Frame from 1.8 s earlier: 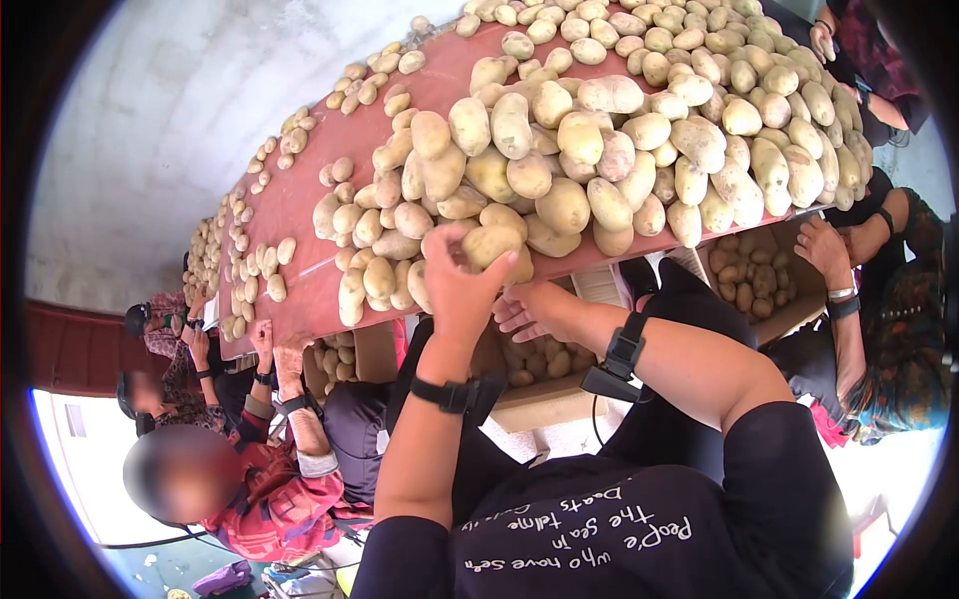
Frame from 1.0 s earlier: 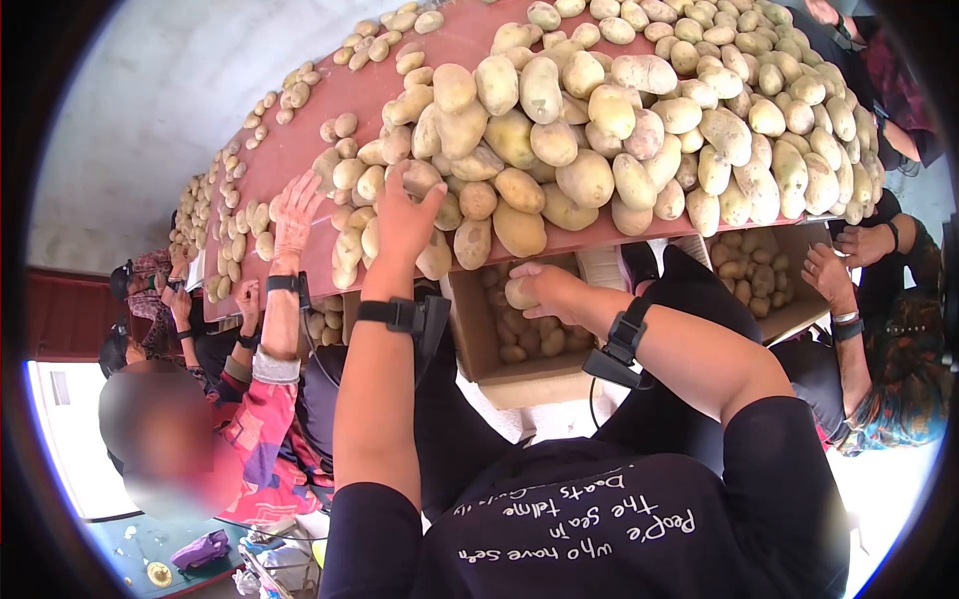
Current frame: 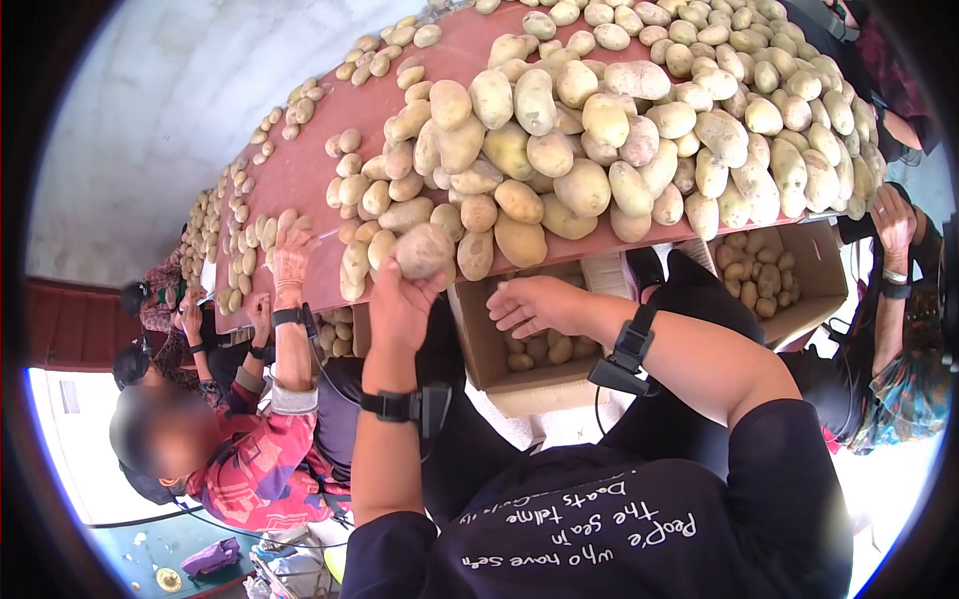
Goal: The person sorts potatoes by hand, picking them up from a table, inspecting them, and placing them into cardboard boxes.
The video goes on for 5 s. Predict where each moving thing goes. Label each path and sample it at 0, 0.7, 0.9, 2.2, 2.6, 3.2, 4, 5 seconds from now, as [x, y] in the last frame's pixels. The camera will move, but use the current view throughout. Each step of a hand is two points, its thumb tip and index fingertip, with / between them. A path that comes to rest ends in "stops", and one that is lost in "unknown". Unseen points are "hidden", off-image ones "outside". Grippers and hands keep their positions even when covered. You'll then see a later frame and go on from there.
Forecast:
pinkish tan potato: [424, 250] [516, 308] [516, 310] hidden hidden hidden hidden hidden
small round potato: [478, 213] [478, 213] [478, 213] [472, 219] [496, 285] [511, 287] [517, 301] hidden
yellow oval potato: hidden hidden hidden hidden hidden hidden [475, 277] [521, 323]
left hand: [390, 258]/[409, 234] [438, 275]/[437, 257] [442, 270]/[442, 251] [483, 232]/[455, 213] [502, 297]/[479, 268] [509, 230]/[467, 177] [489, 288]/[467, 254] [464, 243]/[448, 209]
right hand: [501, 287]/[491, 305] [513, 305]/[513, 294] [515, 310]/[513, 297] [505, 308]/[505, 315] [509, 259]/[488, 280] [533, 237]/[489, 275] [512, 260]/[493, 289] [507, 319]/[503, 322]

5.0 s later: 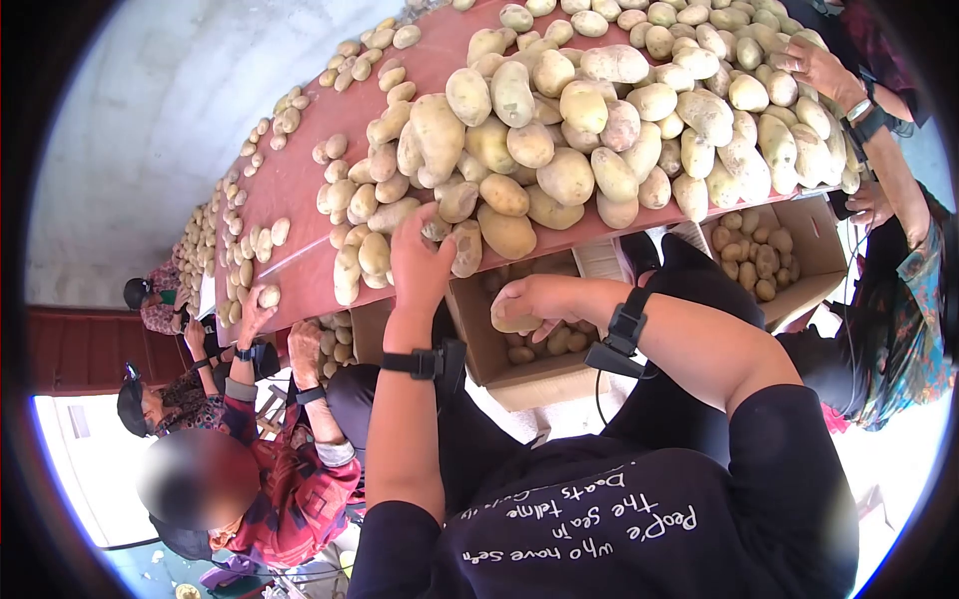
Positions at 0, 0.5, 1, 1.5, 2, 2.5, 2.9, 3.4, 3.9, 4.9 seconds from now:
blotchy tapered potato: [457, 201] [449, 204] [469, 300] hidden hidden hidden hidden hidden hidden hidden
orange-tan oval potato: [503, 195] [503, 195] [503, 195] [503, 195] [504, 196] [466, 297] [518, 314] hidden hidden hidden
small greenish potato: [435, 225] [435, 225] [435, 225] [435, 225] [435, 225] [435, 225] [435, 225] [435, 225] [420, 214] [513, 314]
left hand: [451, 240]/[433, 207] [463, 219]/[440, 195] [474, 316]/[463, 301] [498, 240]/[469, 205] [526, 213]/[479, 178] [479, 316]/[449, 282] [489, 311]/[475, 289] [442, 232]/[414, 212] [425, 214]/[406, 211] [414, 293]/[414, 289]
right hand: [498, 314]/[496, 317] [514, 310]/[503, 302] [487, 291]/[483, 313] [525, 332]/[530, 320] [528, 345]/[532, 331] [495, 297]/[491, 317] [501, 316]/[497, 307] [534, 310]/[527, 296] [530, 334]/[527, 317] [519, 344]/[505, 312]

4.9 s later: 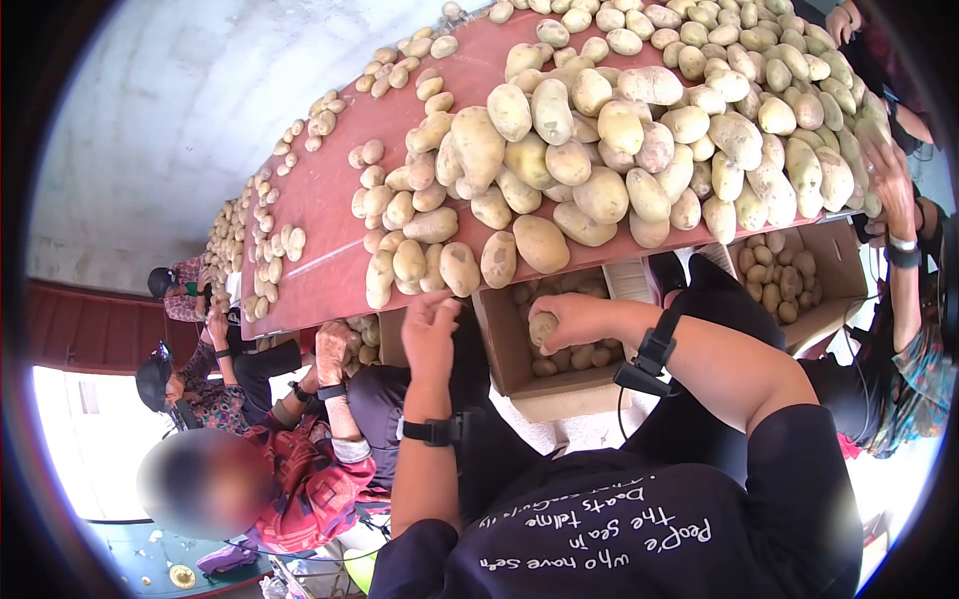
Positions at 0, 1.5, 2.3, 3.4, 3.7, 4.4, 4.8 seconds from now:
pale yellow potato: [409, 262] [409, 271] [550, 335] [521, 345] hidden hidden hidden
left hand: [448, 301]/[447, 297] [422, 290]/[399, 250] [403, 292]/[379, 273] [487, 341]/[478, 327] [453, 313]/[440, 306] [466, 287]/[447, 274] [389, 304]/[413, 302]
right hand: [547, 356]/[535, 324] [558, 332]/[566, 326] [548, 351]/[551, 318] [560, 348]/[560, 332] [561, 353]/[566, 338] [543, 350]/[541, 331] [526, 339]/[521, 325]

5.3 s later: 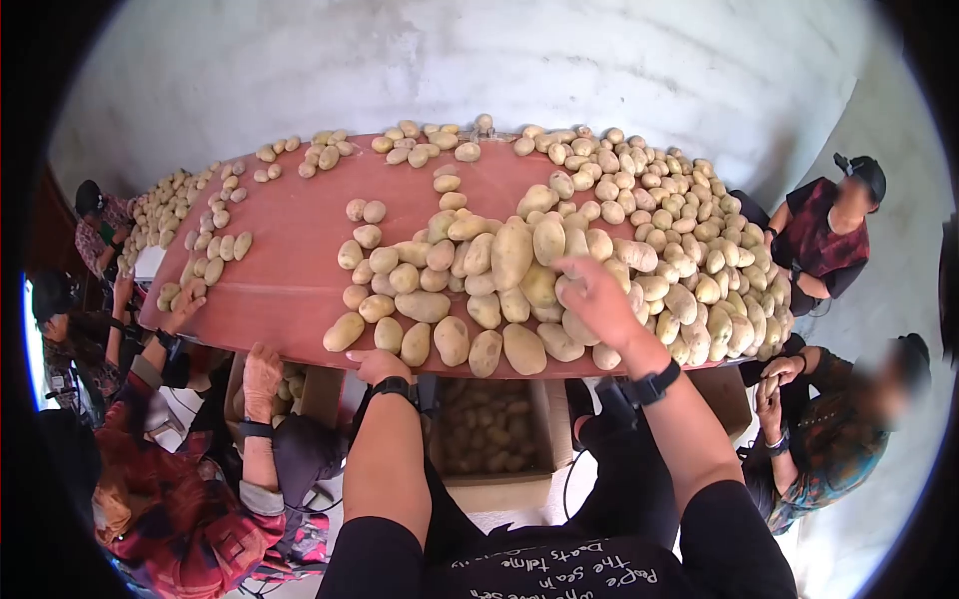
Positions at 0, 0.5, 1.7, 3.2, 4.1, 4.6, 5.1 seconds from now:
plump pale potato: [548, 240] [544, 241] [516, 411] hidden hidden hidden hidden
large lumpy potato: [512, 252] [512, 252] [512, 252] [511, 347] hidden hidden hidden
long pale greenish potato: [575, 240] [575, 240] [575, 240] [575, 240] [575, 240] [572, 246] [545, 315]
right hand: [559, 292]/[557, 266] [550, 269]/[538, 224] [533, 391]/[509, 391] [542, 315]/[487, 330] [510, 348]/[503, 337] [564, 260]/[581, 232] [570, 309]/[529, 298]

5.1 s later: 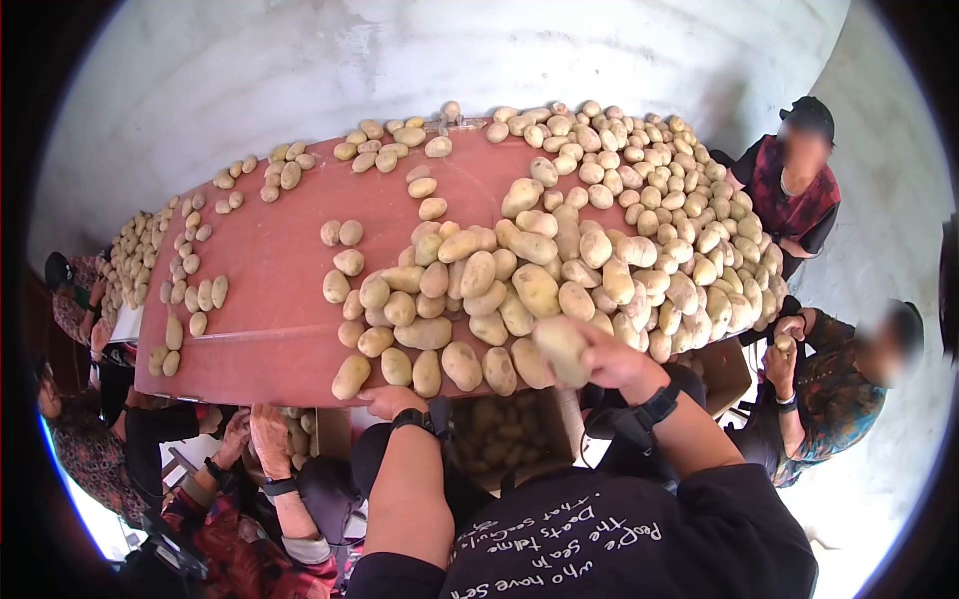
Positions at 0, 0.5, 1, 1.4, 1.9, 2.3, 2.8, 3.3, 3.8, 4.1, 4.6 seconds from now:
long pale greenish potato: [560, 350] [532, 426] [534, 435] hidden hidden hidden hidden hidden hidden hidden hidden
tan oval potato: [478, 274] [478, 274] [478, 274] [478, 274] [474, 273] [515, 329] [504, 439] hidden hidden hidden hidden
oblong yellow potato: [485, 298] [485, 298] [485, 298] [485, 298] [485, 298] [485, 298] [485, 298] [476, 301] [487, 316] [507, 343] [520, 427]
right hand: [590, 353]/[542, 334] [529, 425]/[514, 421] [529, 440]/[523, 417] [499, 344]/[486, 329] [487, 284]/[472, 265] [529, 322]/[496, 319] [510, 436]/[503, 419] [485, 305]/[481, 295] [493, 325]/[484, 302] [526, 332]/[495, 330] [521, 427]/[505, 416]

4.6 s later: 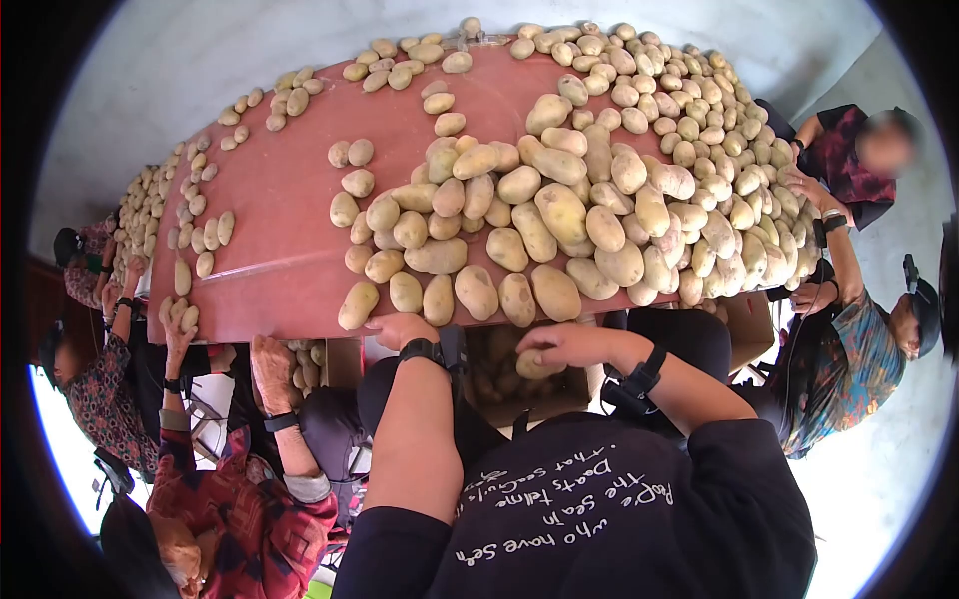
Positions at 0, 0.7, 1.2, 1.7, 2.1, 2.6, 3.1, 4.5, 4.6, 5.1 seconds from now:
pinkish oval potato: [448, 198] [449, 200] [449, 201] [515, 300] [509, 372] hidden hidden hidden hidden hidden
right hand: [537, 364]/[520, 350] [445, 203]/[441, 193] [454, 218]/[445, 192] [535, 280]/[496, 282] [522, 374]/[513, 369] [480, 175]/[466, 150] [479, 178]/[468, 143] [491, 293]/[487, 283] [480, 234]/[475, 226] [482, 218]/[463, 194]

